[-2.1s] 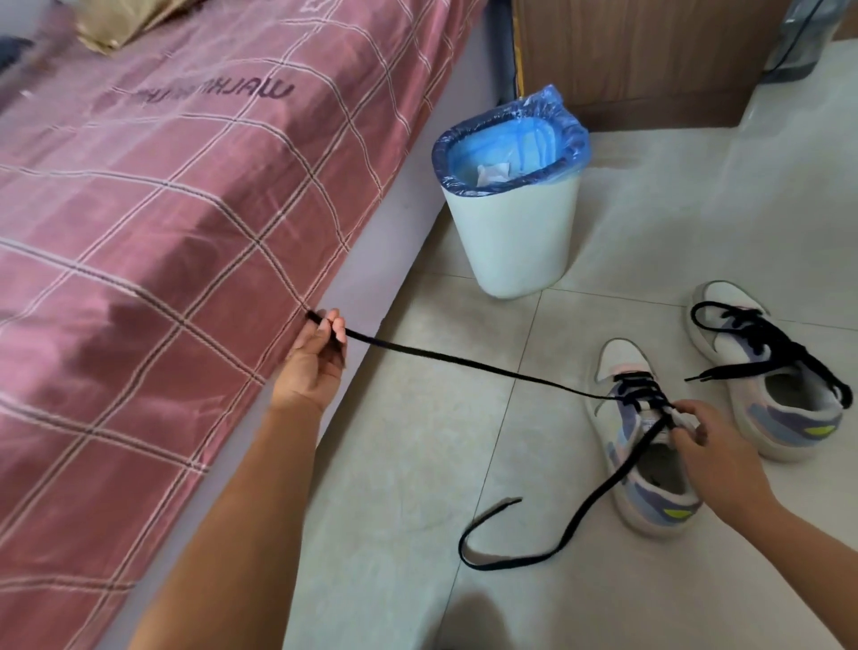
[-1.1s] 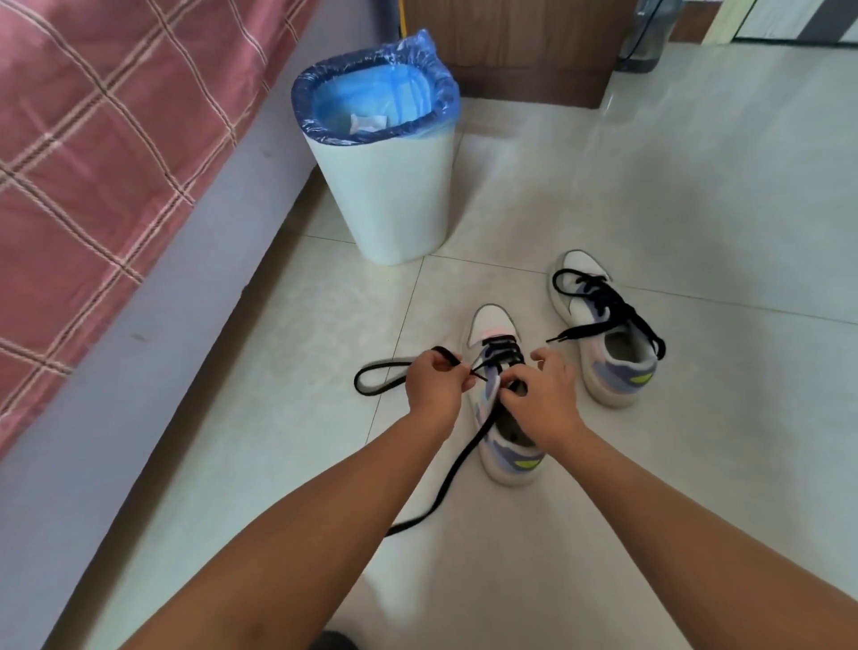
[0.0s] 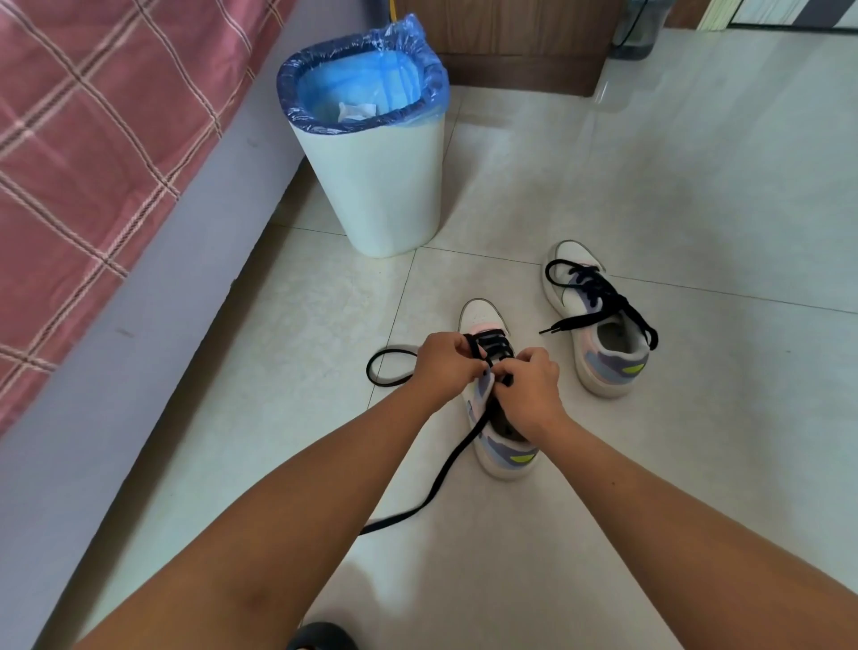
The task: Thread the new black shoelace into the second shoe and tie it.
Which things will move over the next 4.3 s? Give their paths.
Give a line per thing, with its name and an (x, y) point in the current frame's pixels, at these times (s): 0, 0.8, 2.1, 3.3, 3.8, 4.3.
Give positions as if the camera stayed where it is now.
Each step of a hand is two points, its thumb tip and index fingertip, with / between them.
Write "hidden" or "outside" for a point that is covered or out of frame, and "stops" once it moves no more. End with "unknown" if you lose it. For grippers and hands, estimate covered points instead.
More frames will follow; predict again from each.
white sneaker with pastel panels: (492, 395) (485, 399) (455, 393) (455, 390) (463, 389) (463, 390)
black shoelace: (491, 348) (478, 361) (452, 360) (454, 359) (463, 366) (462, 367)
left hand: (483, 369)/(484, 360) (490, 414)/(471, 398) (412, 349)/(421, 378) (453, 414)/(446, 441) (431, 418)/(435, 424) (444, 408)/(438, 430)
right hand: (500, 374)/(490, 372) (491, 379)/(482, 382) (455, 385)/(464, 384) (462, 389)/(464, 383) (493, 559)/(513, 569) (466, 565)/(484, 569)

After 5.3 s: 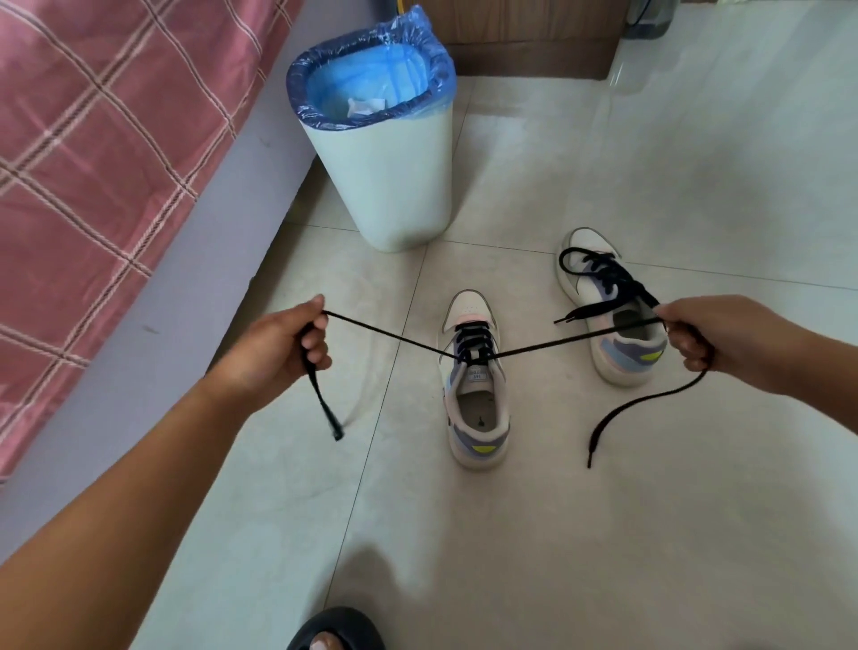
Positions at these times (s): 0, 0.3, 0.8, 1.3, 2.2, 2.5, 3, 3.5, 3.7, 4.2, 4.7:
left hand: (324, 297)/(323, 323) (217, 256)/(227, 263) (227, 281)/(246, 285) (437, 352)/(439, 349) (452, 359)/(452, 353) (458, 366)/(455, 359) (460, 398)/(437, 380) (445, 401)/(444, 399) (450, 395)/(445, 399) (459, 388)/(446, 403) (445, 402)/(439, 401)
right hand: (654, 313)/(676, 327) (654, 323)/(676, 345) (644, 338)/(670, 351) (484, 371)/(481, 395) (473, 382)/(462, 393) (474, 383)/(465, 392) (473, 370)/(467, 375) unknown

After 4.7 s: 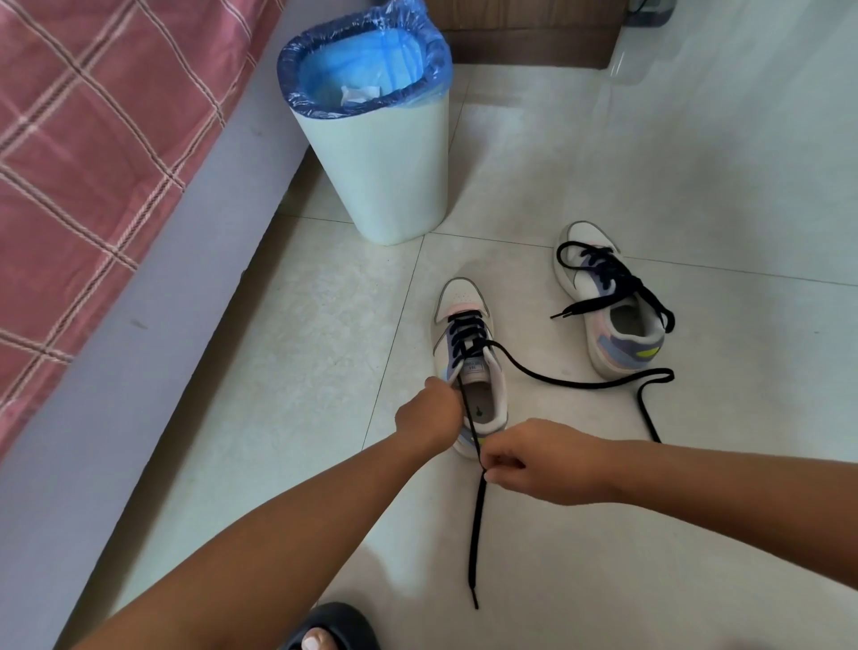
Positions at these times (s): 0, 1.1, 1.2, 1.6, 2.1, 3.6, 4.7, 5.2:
white sneaker with pastel panels: (472, 370) (434, 385) (429, 387) (411, 391) (411, 394) (414, 400) stops
black shoelace: (468, 343) (430, 356) (427, 358) (405, 362) (406, 363) (447, 359) (414, 360) (415, 360)
left hand: (440, 398)/(434, 396) (410, 401)/(403, 416) (400, 402)/(393, 419) (385, 409)/(378, 426) (386, 410)/(376, 429) (435, 366)/(431, 371) (416, 389)/(421, 388) (418, 391)/(422, 392)
right hand: (487, 471)/(499, 478) (648, 446)/(658, 456) (639, 453)/(655, 472) (629, 441)/(624, 431) (585, 411)/(585, 424) (432, 371)/(441, 369) (432, 376)/(442, 376) (433, 386)/(435, 397)

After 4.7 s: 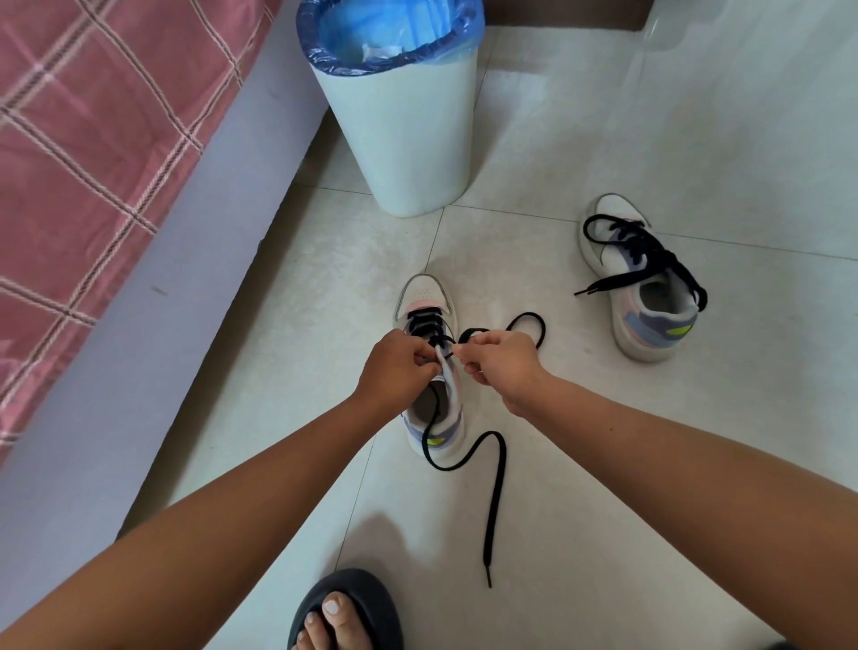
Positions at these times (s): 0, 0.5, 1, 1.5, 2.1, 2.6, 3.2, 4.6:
white sneaker with pastel panels: (434, 375) (436, 373) (443, 367) (442, 366) (448, 368) stops
black shoelace: (434, 334) (434, 334) (441, 337) (441, 340) (443, 326) (447, 339) stops
left hand: (437, 363)/(441, 362) (438, 364)/(442, 366) (437, 382)/(436, 383) (317, 516)/(319, 501) (463, 359)/(439, 375) (440, 367)/(445, 387) (385, 499)/(374, 524) (452, 392)/(446, 407)
right hand: (454, 349)/(464, 350) (455, 359)/(456, 371) (466, 365)/(488, 353) (466, 364)/(488, 352) (477, 348)/(476, 354) (463, 382)/(485, 364) (469, 367)/(491, 357) (466, 364)/(478, 351)

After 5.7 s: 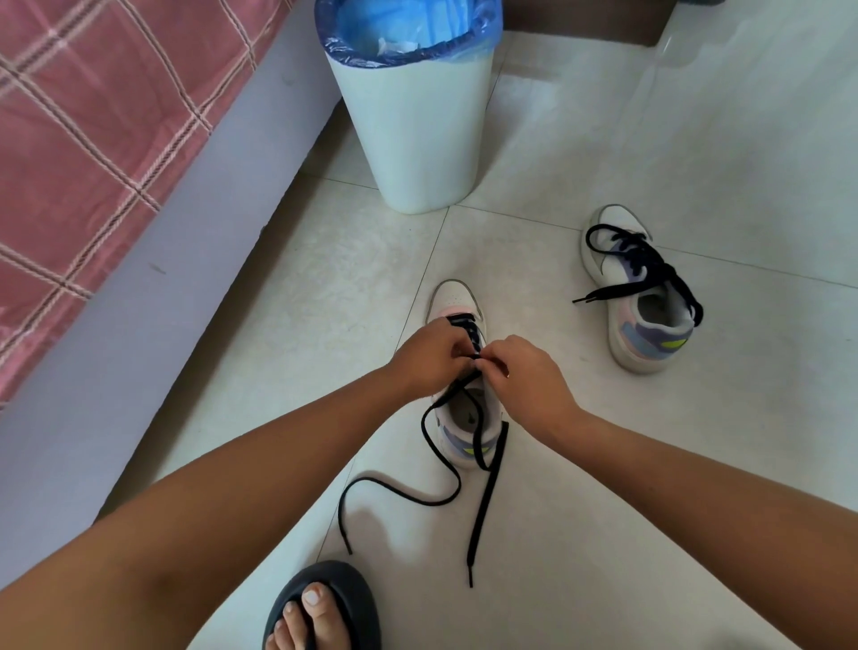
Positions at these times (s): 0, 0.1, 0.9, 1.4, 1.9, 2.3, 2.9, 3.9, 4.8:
white sneaker with pastel panels: (464, 377) (465, 378) (469, 385) (471, 386) (476, 390) (477, 393) (487, 402) (486, 407) (484, 400)
black shoelace: (469, 351) (470, 352) (467, 362) (469, 371) (475, 366) (479, 385) (483, 377) (488, 386) (488, 386)
left hand: (473, 359)/(469, 357) (472, 362)/(468, 358) (443, 344)/(439, 354) (448, 327)/(453, 331) (454, 335)/(451, 336) (463, 343)/(467, 340) (464, 362)/(454, 370) (486, 352)/(488, 370) (482, 368)/(474, 374)
right hand: (479, 356)/(479, 357) (479, 356)/(479, 358) (480, 335)/(485, 338) (484, 332)/(472, 324) (487, 330)/(493, 337) (497, 354)/(490, 352) (497, 358)/(511, 376) (488, 360)/(499, 371) (495, 366)/(508, 385)

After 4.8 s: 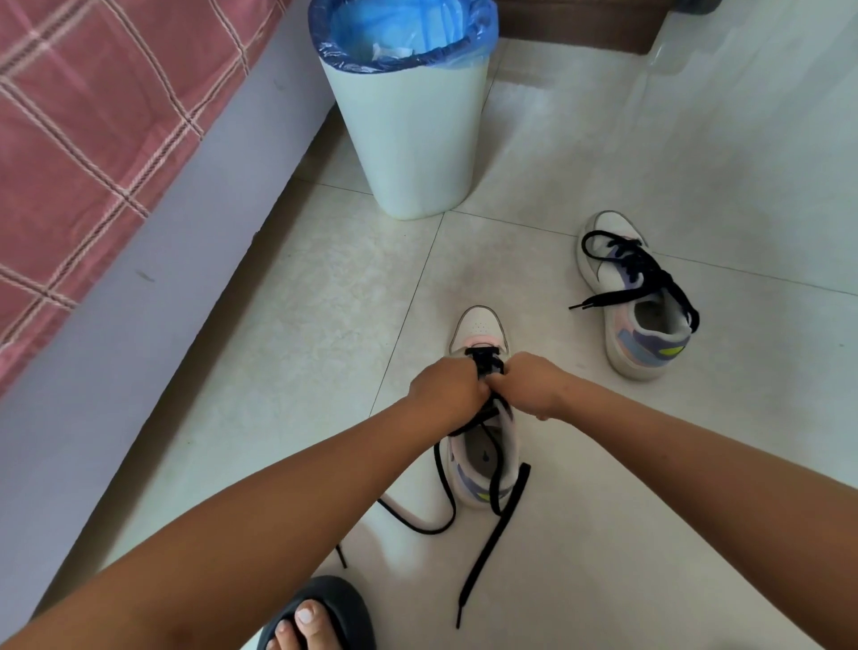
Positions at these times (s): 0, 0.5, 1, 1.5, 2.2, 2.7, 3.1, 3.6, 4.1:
white sneaker with pastel panels: (481, 409) (478, 403) (479, 405) (492, 374) (492, 395) (497, 400) stops
black shoelace: (485, 395) (481, 385) (487, 388) (514, 360) (492, 377) (498, 378) (501, 384) stops
left hand: (479, 377)/(471, 382) (447, 387)/(438, 397) (484, 364)/(469, 371) (433, 345)/(436, 360) (477, 359)/(465, 361) (467, 375)/(464, 393) (495, 359)/(491, 374) (502, 355)/(496, 377) (490, 361)/(492, 375)
right hand: (492, 375)/(505, 394) (504, 380)/(509, 400) (484, 376)/(508, 391) (526, 356)/(532, 366) (490, 358)/(514, 373) (514, 370)/(516, 376) (500, 367)/(519, 375) (506, 365)/(519, 381) (514, 367)/(516, 381)

